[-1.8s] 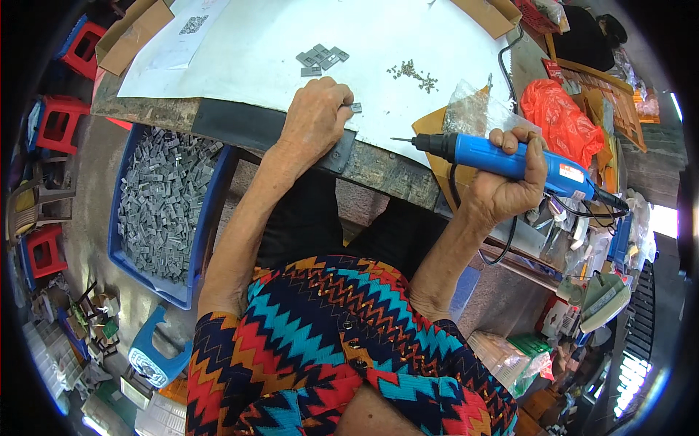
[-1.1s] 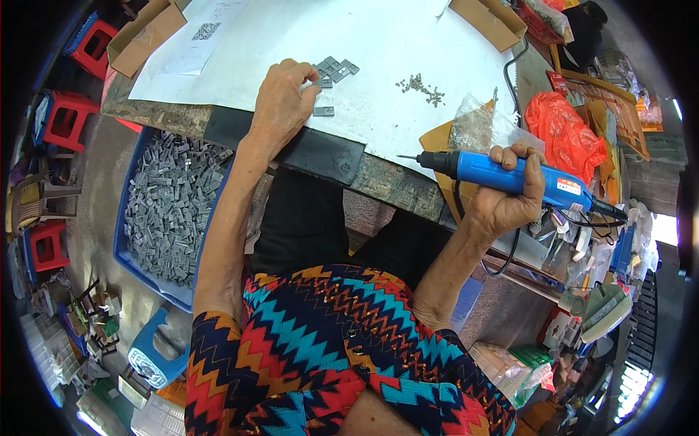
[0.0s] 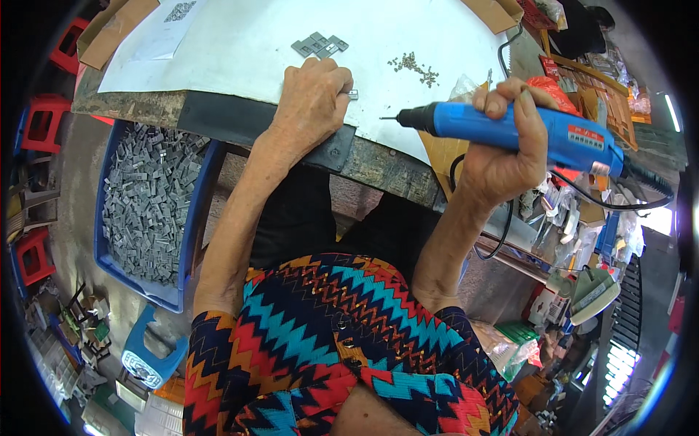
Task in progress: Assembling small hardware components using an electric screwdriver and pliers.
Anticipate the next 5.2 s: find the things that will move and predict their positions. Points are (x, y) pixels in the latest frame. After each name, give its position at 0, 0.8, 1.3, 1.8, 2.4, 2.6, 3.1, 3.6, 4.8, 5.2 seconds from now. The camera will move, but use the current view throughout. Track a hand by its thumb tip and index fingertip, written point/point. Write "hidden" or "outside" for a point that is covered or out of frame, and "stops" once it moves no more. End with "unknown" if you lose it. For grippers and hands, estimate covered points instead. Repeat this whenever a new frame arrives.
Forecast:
blue electric screwdriver: (513, 131) (441, 31) (431, 29) (412, 19) (407, 14) (424, 26) (467, 82) (483, 134) (525, 194) (496, 229)
small gray rectangular plate: (352, 95) (356, 100) (356, 100) (355, 99) (353, 102) (358, 99) (355, 101) (359, 98) (392, 120) (386, 126)
left hand: (340, 94)/(339, 88) (344, 101)/(343, 94) (344, 100)/(343, 93) (343, 99)/(340, 96) (341, 101)/(337, 98) (346, 100)/(343, 96) (350, 102)/(347, 95) (349, 102)/(348, 95) (389, 123)/(393, 115) (386, 126)/(389, 116)
right hand: (526, 109)/(538, 95) (403, 11)/outside (390, 13)/outside (356, 6)/outside (341, 17)/outside (347, 19)/outside (400, 60)/(416, 33) (441, 105)/(470, 76) (536, 193)/(546, 163) (486, 238)/(485, 202)

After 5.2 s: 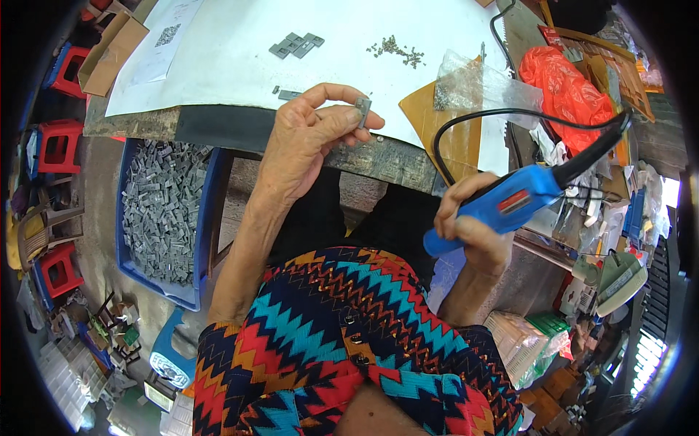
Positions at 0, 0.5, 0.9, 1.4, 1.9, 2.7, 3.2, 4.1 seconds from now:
blue electric screwdriver: (494, 210) (352, 250) (373, 246) stops
pliers with gray wrapped handles: hidden (544, 177) (544, 177) (545, 172) (466, 182) (450, 180) (448, 182) (441, 196)
small gray rectangular plate: (363, 111) (98, 284) (433, 221) (451, 143) (417, 112) (413, 117) (413, 120) (422, 142)
left hand: (360, 111)/(366, 101) (87, 298)/(49, 250) (423, 225)/(433, 207) (438, 153)/(445, 146) (416, 117)/(416, 109) (412, 123)/(414, 116) (410, 126)/(414, 118) (414, 145)/(418, 135)
right hand: (481, 220)/(478, 181) (353, 272)/(364, 242) (404, 258)/(404, 234) (539, 177)/(549, 167) (466, 187)/(477, 160) (438, 191)/(447, 161) (438, 191)/(446, 162) (425, 210)/(444, 169)

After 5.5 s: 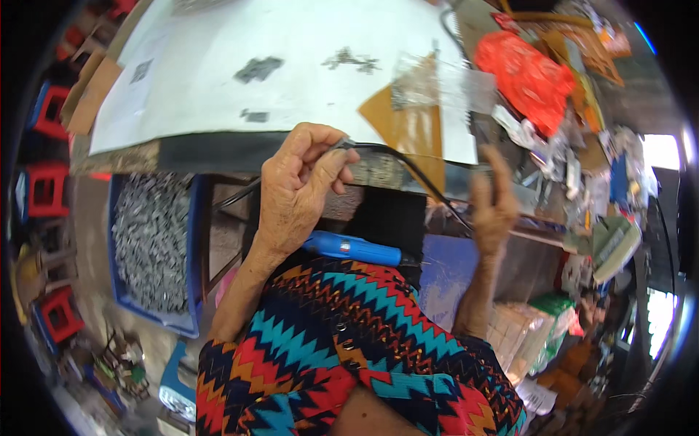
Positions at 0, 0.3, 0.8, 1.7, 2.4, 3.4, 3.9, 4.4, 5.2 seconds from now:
blue electric screwdriver: (352, 249) (352, 249) (352, 249) (421, 198) (474, 98) (471, 100) (464, 115) (475, 121) (467, 74)
pliers with gray wrapped handles: (482, 174) (495, 138) (494, 159) hidden hidden hidden hidden hidden hidden
small gray rectangular plate: (344, 145) (196, 182) hidden hidden hidden hidden hidden hidden hidden
left hand: (335, 148)/(337, 140) (202, 186)/(211, 175) (141, 248)/(140, 246) (224, 118)/(221, 114) (308, 75)/(309, 71) outside (199, 427)/outside outside outside
right hand: (449, 184)/(458, 153) (510, 155)/(513, 138) (401, 226)/(391, 207) (393, 239)/(390, 204) (476, 92)/(498, 67) (473, 84)/(483, 57) (465, 103)/(472, 69) (472, 112)/(477, 79) (456, 51)/(471, 38)

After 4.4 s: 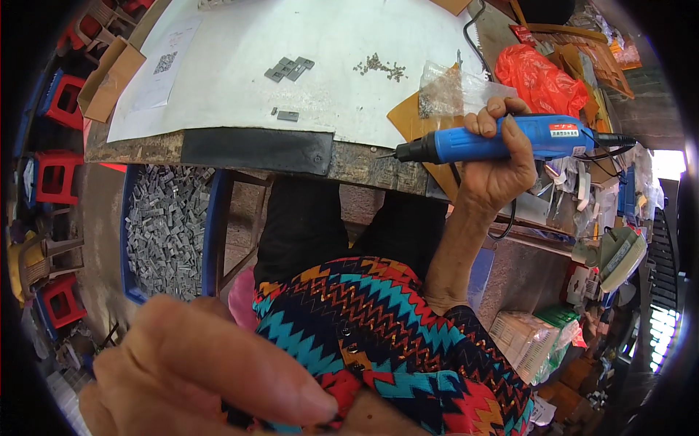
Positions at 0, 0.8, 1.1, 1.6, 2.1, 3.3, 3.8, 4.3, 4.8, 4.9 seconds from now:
blue electric screwdriver: (509, 138) (502, 93) (493, 80) (510, 107) (468, 57) (466, 86) (467, 89) stops
left hand: outside outside (395, 287)/(432, 290) (376, 97)/(375, 68) (352, 121)/(349, 92) (360, 110)/(347, 103) (355, 111)/(348, 105) (355, 115)/(353, 108) stops
right hand: (506, 130)/(512, 100) (494, 72)/(508, 60) (481, 55)/(493, 50) (508, 88)/(519, 78) (444, 38)/(463, 32) (477, 68)/(487, 54) (478, 70)/(486, 57) (474, 70)/(483, 57) stops

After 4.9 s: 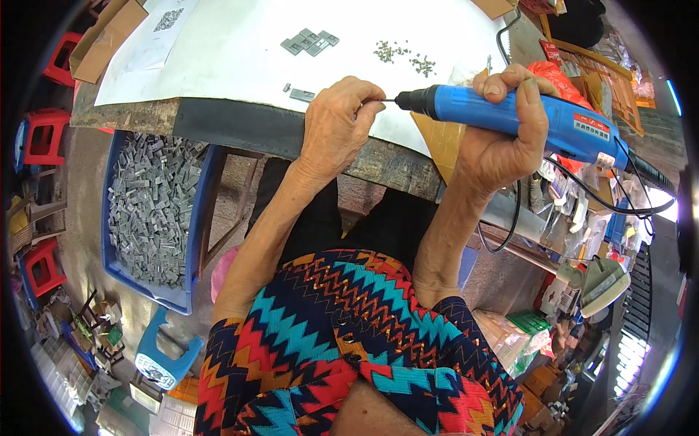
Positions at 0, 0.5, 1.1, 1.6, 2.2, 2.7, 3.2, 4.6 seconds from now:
blue electric screwdriver: (520, 118) (521, 123) (531, 134) (530, 133) (528, 130) (492, 48) (441, 11) (413, 5)
small gray rectangular plate: (318, 47) (318, 47) (314, 48) (322, 50) (336, 68) (345, 79) stops
left hand: (378, 106)/(377, 99) (378, 109)/(379, 102) (316, 64)/(320, 49) (316, 65)/(319, 48) (321, 72)/(319, 66) (334, 83)/(335, 76) (337, 84)/(338, 74) (339, 88)/(338, 76)
right hand: (528, 93)/(537, 79) (522, 90)/(535, 78) (543, 117)/(553, 103) unknown

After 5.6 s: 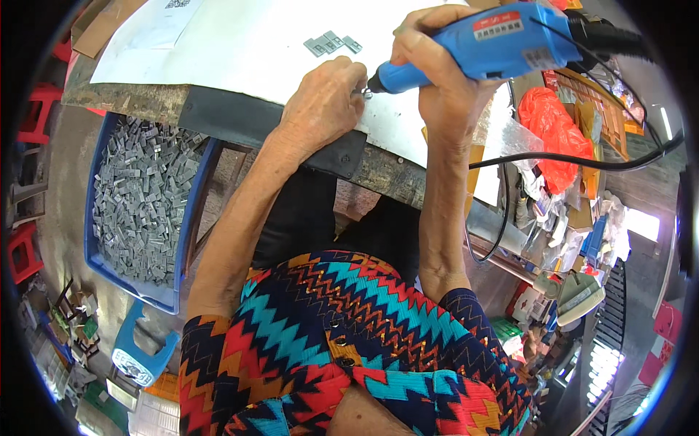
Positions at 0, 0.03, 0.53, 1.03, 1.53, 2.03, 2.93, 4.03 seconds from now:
blue electric screwdriver: (475, 49) (478, 53) (496, 112) (520, 147) (537, 147) (527, 107) (541, 174) (544, 178)
small gray rectangular plate: (366, 94) (367, 93) (368, 94) (364, 92) (297, 86) hidden hidden hidden
left hand: (357, 96)/(357, 86) (358, 96)/(357, 86) (359, 95)/(356, 84) (355, 90)/(352, 85) (314, 89)/(321, 69) (124, 182)/(120, 170) (408, 107)/(408, 101) (404, 106)/(406, 117)
right hand: (422, 32)/(447, 18) (416, 27)/(442, 14) (444, 86)/(466, 61) (492, 121)/(519, 104) (529, 130)/(545, 121) (509, 76)/(523, 73) (543, 152)/(566, 141) (557, 172)/(572, 148)

